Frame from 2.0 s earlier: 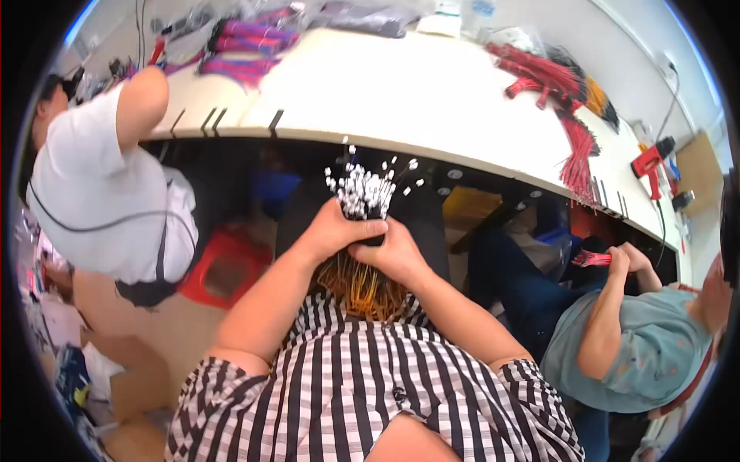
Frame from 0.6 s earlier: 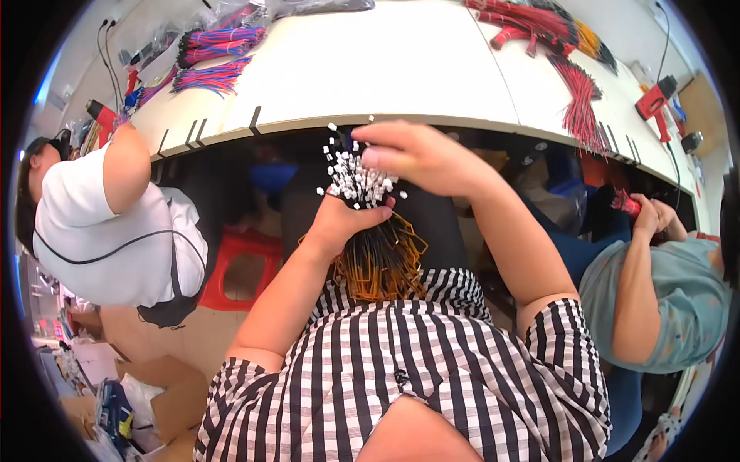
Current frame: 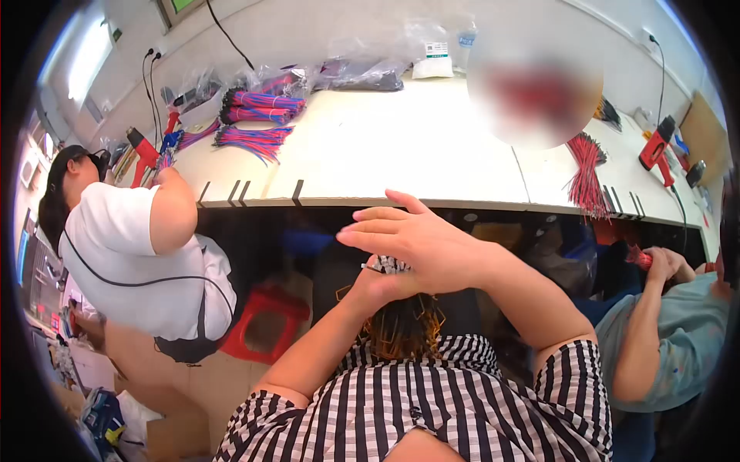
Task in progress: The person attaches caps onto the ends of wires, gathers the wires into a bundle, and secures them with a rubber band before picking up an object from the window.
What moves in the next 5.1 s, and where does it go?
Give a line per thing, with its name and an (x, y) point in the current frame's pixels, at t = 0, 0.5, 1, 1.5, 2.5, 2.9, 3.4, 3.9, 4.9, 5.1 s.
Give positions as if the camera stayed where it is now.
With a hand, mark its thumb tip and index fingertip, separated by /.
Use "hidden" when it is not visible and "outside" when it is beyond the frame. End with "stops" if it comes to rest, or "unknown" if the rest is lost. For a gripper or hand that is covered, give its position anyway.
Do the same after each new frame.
bundle of black and yellow wires with white caps: (399, 306) (383, 280) (390, 293) (360, 218) (354, 298) (373, 280) (382, 274) (382, 277) (393, 293) (394, 290)
single black and yellow wire: hidden hidden hidden hidden (425, 261) (469, 194) (449, 240) hidden hidden hidden
single black and yellow wire: hidden hidden hidden hidden hidden hidden hidden hidden (429, 222) (486, 300)
left hand: (419, 275)/(415, 239) (396, 256)/(396, 234) (407, 298)/(409, 258) (326, 177)/(334, 178) (337, 286)/(348, 254) (363, 255)/(361, 237) (372, 244)/(379, 224) (383, 252)/(384, 234) (394, 265)/(405, 250) (393, 264)/(402, 251)
right hand: (377, 290)/(350, 234) (407, 266)/(410, 228) (383, 312)/(413, 250) (531, 190)/(521, 139) (450, 248)/(436, 242) (489, 191)/(477, 183) (462, 246)/(455, 233) (432, 280)/(427, 262) (486, 189)/(474, 184) (448, 235)/(447, 242)

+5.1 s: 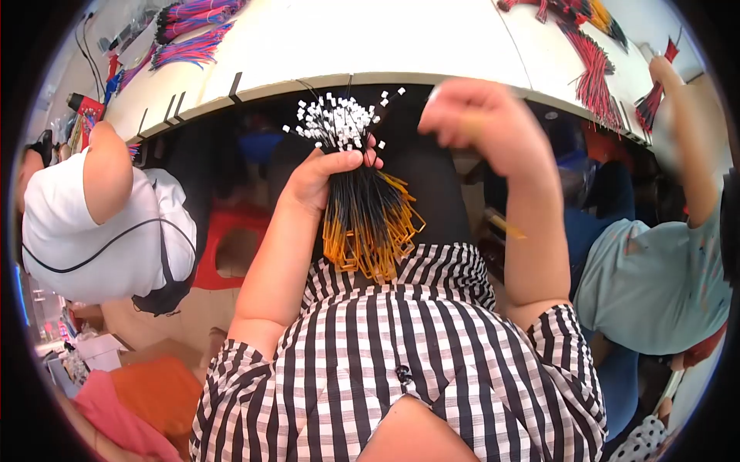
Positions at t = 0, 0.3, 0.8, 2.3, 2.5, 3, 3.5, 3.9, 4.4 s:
bundle of black and yellow wires with white caps: (361, 191) (363, 191) (370, 193) (379, 181) (382, 181) (369, 182) (360, 182) stops
single black and yellow wire: hidden hidden hidden hidden (410, 92) (368, 83) (326, 76) (320, 73) (517, 166)
left hand: (356, 157)/(369, 139) (368, 171)/(376, 142) (392, 181)/(392, 143) (402, 174)/(393, 135) (402, 175)/(397, 139) (391, 186)/(387, 143) (377, 187)/(377, 143) (379, 189)/(379, 141) (370, 185)/(369, 142)
right hand: (429, 114)/(429, 124) (379, 155)/(384, 157) (387, 149)/(391, 149) (417, 96)/(411, 90) (422, 75)/(415, 74) (404, 30)/(393, 31) (323, 23)/(320, 22) outside/(306, 3) (521, 55)/(519, 70)

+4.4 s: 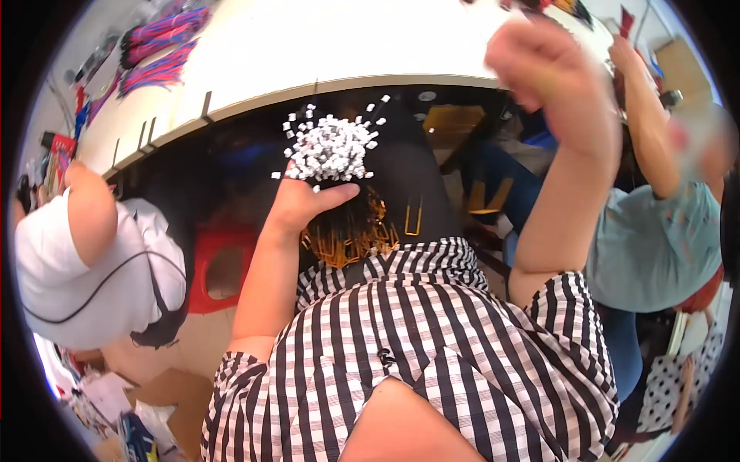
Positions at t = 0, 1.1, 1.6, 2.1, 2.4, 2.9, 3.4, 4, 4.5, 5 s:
bundle of black and yellow wires with white caps: (341, 191) (344, 195) (328, 168) (360, 193) (357, 196) (353, 196) (353, 198) (343, 192) (331, 180) (360, 228)
left hand: (354, 192)/(348, 149) (365, 184)/(356, 145) (355, 161)/(350, 140) (375, 174)/(362, 145) (330, 184)/(338, 156) (318, 182)/(319, 167) (329, 196)/(317, 176) (373, 181)/(360, 157) (343, 159)/(330, 140) (391, 194)/(382, 152)
right hand: (496, 55)/(494, 68) (357, 163)/(366, 157) (344, 251)/(348, 140) (365, 221)/(329, 189) (373, 210)/(333, 184) (374, 205)/(329, 184) (365, 209)/(324, 180) (348, 226)/(333, 207) (399, 161)/(418, 84) (330, 197)/(297, 133)

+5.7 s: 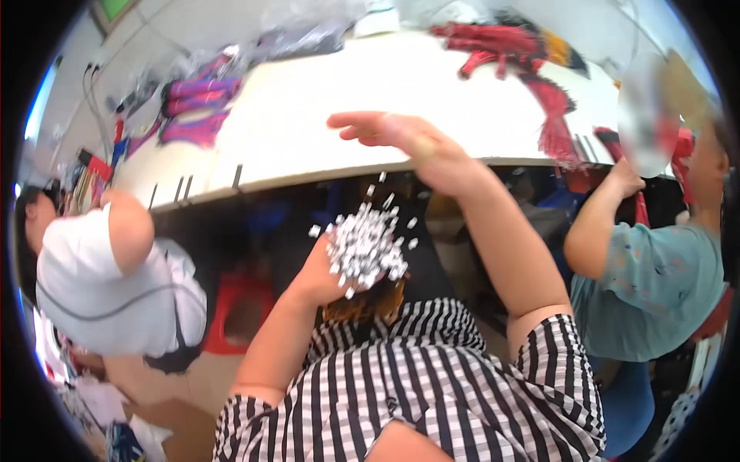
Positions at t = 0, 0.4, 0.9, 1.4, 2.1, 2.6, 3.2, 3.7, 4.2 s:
bundle of black and yellow wires with white caps: (365, 260) (367, 276) (354, 297) (289, 277) (199, 305) (204, 217) (301, 29) (299, 9) (245, 29)
left hand: (381, 276)/(384, 237) (378, 281)/(373, 238) (388, 259)/(381, 210) (301, 275)/(288, 249) (185, 296)/(171, 277) (200, 207)/(189, 182) (317, 27)/(328, 16) (320, 1)/(334, 3) (306, 15)/outside
right hand: (379, 119)/(335, 128) (345, 239)/(325, 206) (324, 287)/(297, 250) (521, 90)/(508, 52) (427, 119)/(436, 113) (430, 124)/(435, 118) outside outside outside

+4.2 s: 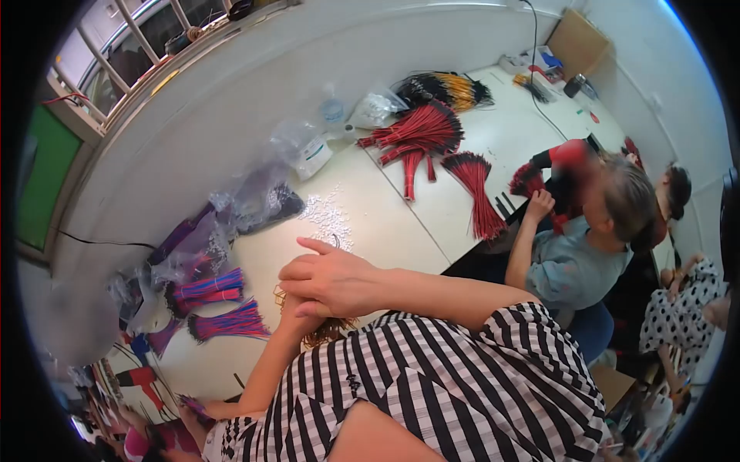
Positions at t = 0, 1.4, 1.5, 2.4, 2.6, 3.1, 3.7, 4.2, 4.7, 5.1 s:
bundle of black and yellow wires with white caps: (318, 323) (328, 260) (324, 258) (315, 256) (305, 256) (312, 262) (316, 260) (312, 259) (313, 268) (299, 286)
left hand: (345, 294)/(328, 260) (346, 256)/(329, 230) (342, 254)/(326, 232) (327, 249)/(311, 234) (312, 249)/(297, 230) (323, 252)/(305, 231) (318, 251)/(307, 212) (311, 249)/(299, 216) (319, 261)/(313, 252) (302, 276)/(295, 274)
right hand: (307, 316)/(284, 289) (327, 293)/(312, 268) (330, 301)/(313, 279) (324, 285)/(308, 262) (329, 214)/(313, 191) (309, 199)/(308, 193) (302, 194)/(309, 190) (332, 198)/(337, 199) (351, 205)/(356, 204) (412, 153)/(416, 156)

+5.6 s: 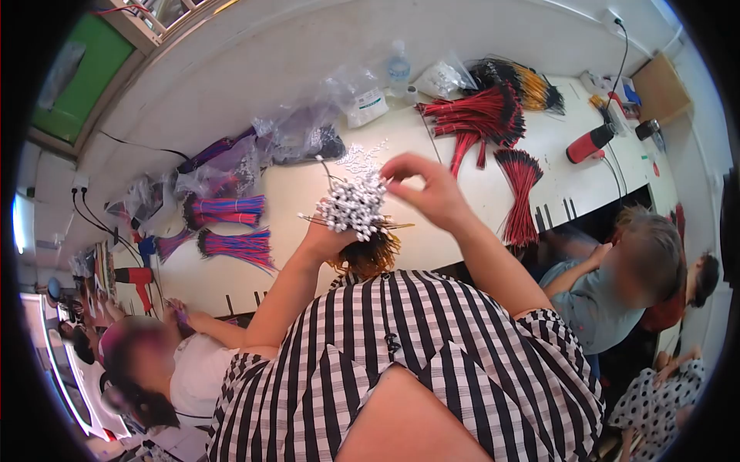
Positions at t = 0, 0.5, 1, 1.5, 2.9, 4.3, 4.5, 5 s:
bundle of black and yellow wires with white caps: (358, 225) (365, 241) (380, 246) (364, 237) (300, 216) (315, 192) (329, 195) (342, 203)
single black and yellow wire: hidden hidden (396, 205) (385, 192) (441, 235) hidden hidden hidden
left hand: (372, 227)/(368, 203) (389, 243)/(389, 223) (393, 255)/(394, 198) (357, 208)/(374, 201) (306, 205)/(302, 187) (324, 181)/(318, 158) (339, 185)/(335, 164) (357, 199)/(344, 148)
right hand: (389, 185)/(386, 174) (382, 213)/(381, 204) (408, 172)/(411, 180) (409, 177)/(411, 182) (459, 239)/(466, 234) (561, 85)/(560, 86) (430, 110)/(422, 106) (359, 129)/(356, 133)

